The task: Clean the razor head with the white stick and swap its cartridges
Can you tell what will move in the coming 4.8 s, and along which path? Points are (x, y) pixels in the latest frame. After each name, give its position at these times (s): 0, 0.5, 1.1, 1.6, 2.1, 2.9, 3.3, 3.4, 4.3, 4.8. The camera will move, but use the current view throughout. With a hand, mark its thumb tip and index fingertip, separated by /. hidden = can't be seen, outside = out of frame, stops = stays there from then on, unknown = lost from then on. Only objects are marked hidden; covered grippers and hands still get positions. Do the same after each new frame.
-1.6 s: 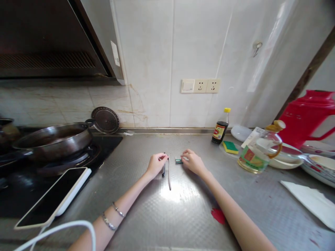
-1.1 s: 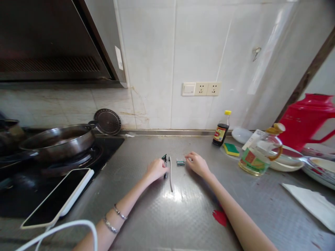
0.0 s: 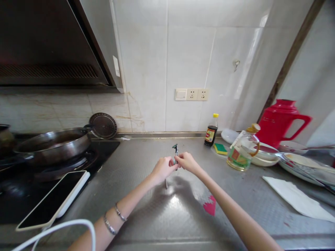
black and silver razor: (176, 155) (203, 160) (206, 165) (208, 163) stops
white toothbrush-like stick: (166, 182) (166, 182) (166, 172) (187, 164) (199, 168) (216, 167) (216, 168) (216, 168) (218, 172) (218, 172)
clear case with spare green cartridge: (175, 162) (175, 162) (175, 162) (175, 162) (175, 162) (175, 161) (175, 161) (175, 162) (198, 169) (220, 163)
left hand: (177, 165)/(174, 168) (170, 174)/(165, 175) (166, 173)/(164, 175) (184, 171)/(182, 173) (194, 173)/(193, 173) (174, 165)/(171, 158) (174, 166)/(172, 160) (174, 166)/(172, 160) (195, 177)/(192, 162) (178, 167)/(177, 161)
right hand: (175, 157)/(176, 166) (202, 161)/(205, 164) (204, 163)/(207, 166) (185, 161)/(188, 170) (195, 166)/(197, 173) (213, 166)/(218, 170) (212, 165)/(219, 171) (212, 164)/(219, 170) (201, 175)/(196, 164) (224, 168)/(218, 162)

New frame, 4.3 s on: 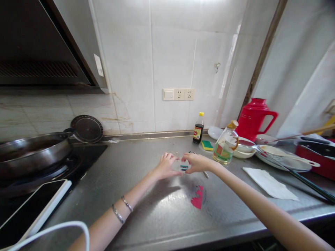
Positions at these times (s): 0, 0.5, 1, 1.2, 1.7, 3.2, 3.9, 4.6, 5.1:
black and silver razor: (190, 160) (190, 160) (190, 160) (190, 160) (190, 160) hidden (185, 154) (157, 159) (156, 158)
clear case with spare green cartridge: (184, 167) (205, 159) stops
left hand: (182, 175)/(180, 160) (166, 167)/(165, 161) (158, 164)/(158, 161) (151, 163)/(151, 161) (143, 164)/(144, 161) (144, 164)/(144, 161) (144, 164)/(144, 161) (168, 179)/(162, 182) (160, 177)/(160, 180)
right hand: (188, 172)/(183, 162) (209, 164)/(204, 158) (205, 160)/(200, 155) (194, 156)/(191, 154) (171, 161)/(172, 164) unknown

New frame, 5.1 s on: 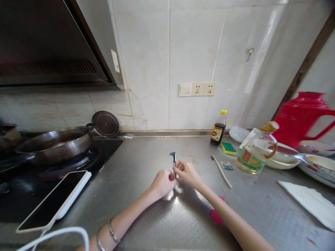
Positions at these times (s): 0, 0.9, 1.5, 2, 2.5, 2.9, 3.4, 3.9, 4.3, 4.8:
black and silver razor: (174, 165) (158, 163) stops
white toothbrush-like stick: (221, 172) (221, 172) (222, 172) (222, 172) (217, 170) (190, 169) (178, 173) (167, 165) (168, 166) (167, 169)
left hand: (174, 180)/(174, 183) (158, 172)/(157, 174) (159, 171)/(156, 174) (161, 167)/(157, 171) (160, 165)/(159, 169) (179, 179)/(174, 182) (180, 184)/(176, 188) (167, 172)/(166, 174) (167, 173)/(166, 174) (167, 167)/(163, 172)
right hand: (175, 168)/(177, 172) (177, 165)/(180, 172) (206, 157)/(207, 161) (219, 164)/(222, 168) (216, 163)/(218, 166) (190, 161)/(192, 166) (179, 167)/(180, 172) (185, 160)/(187, 169) (186, 162)/(188, 170) (203, 160)/(198, 155)

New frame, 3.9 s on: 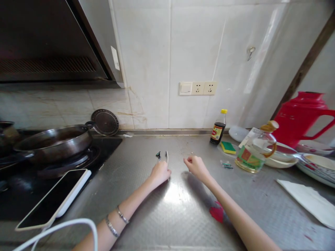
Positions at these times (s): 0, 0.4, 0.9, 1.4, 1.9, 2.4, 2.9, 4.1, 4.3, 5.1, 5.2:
clear case with spare green cartridge: (227, 165) (227, 165) (227, 165) (227, 164) (227, 164) (192, 161) (186, 162) stops
left hand: (167, 171)/(167, 172) (168, 172)/(166, 172) (167, 166)/(164, 170) (152, 159)/(149, 165) (155, 159)/(152, 165) (160, 162)/(156, 166) (161, 162)/(158, 165) stops
right hand: (185, 159)/(187, 168) (186, 160)/(188, 168) (203, 159)/(199, 154) (231, 169)/(219, 159) (231, 168)/(222, 155) (196, 165)/(189, 150) (190, 167)/(182, 152) (167, 166)/(170, 171) (165, 166)/(168, 169) (171, 165)/(174, 168) (171, 165)/(174, 168)

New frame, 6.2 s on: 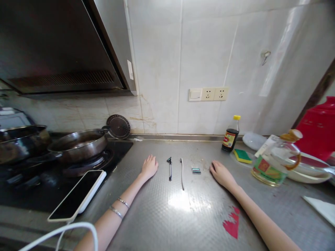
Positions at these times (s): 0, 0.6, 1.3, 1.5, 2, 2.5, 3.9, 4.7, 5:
black and silver razor: (170, 169) (170, 169) (170, 169) (170, 169) (170, 169) (170, 166) (182, 166) (180, 170) (180, 170)
green razor cartridge: hidden hidden hidden hidden hidden (171, 159) (180, 155) (177, 160) (176, 163)
left hand: (156, 162)/(155, 158) (156, 162)/(155, 157) (157, 162)/(156, 158) (156, 162)/(156, 158) (161, 161)/(160, 160) (172, 174)/(169, 177) (165, 151)/(169, 154) (175, 152)/(184, 155) (174, 153)/(184, 156)
right hand: (211, 167)/(211, 162) (211, 167)/(211, 162) (211, 167)/(211, 163) (211, 167)/(211, 163) (211, 167)/(211, 163) (211, 167)/(211, 163) (181, 157)/(179, 163) (178, 159)/(179, 169) (179, 159)/(180, 169)

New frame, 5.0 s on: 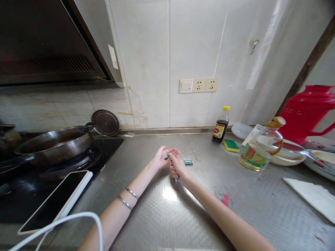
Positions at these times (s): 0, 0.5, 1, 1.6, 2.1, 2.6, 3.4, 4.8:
black and silver razor: (172, 164) (176, 159) (183, 148) (169, 148) (167, 148) (169, 155) (169, 157) (171, 161)
white toothbrush-like stick: (174, 167) (174, 167) (174, 167) (174, 167) (175, 167) (185, 141) (188, 146) (181, 153)
left hand: (166, 147)/(176, 149) (161, 144)/(166, 148) (174, 154)/(175, 150) (176, 151)/(174, 150) (171, 150)/(170, 150) (175, 160)/(172, 160) (174, 161)/(172, 159) (175, 163)/(174, 162)
right hand: (170, 153)/(171, 163) (176, 148)/(174, 157) (182, 146)/(180, 145) (182, 148)/(181, 143) (174, 164)/(174, 160) (190, 149)/(186, 142) (200, 152)/(190, 145) (196, 154)/(185, 149)

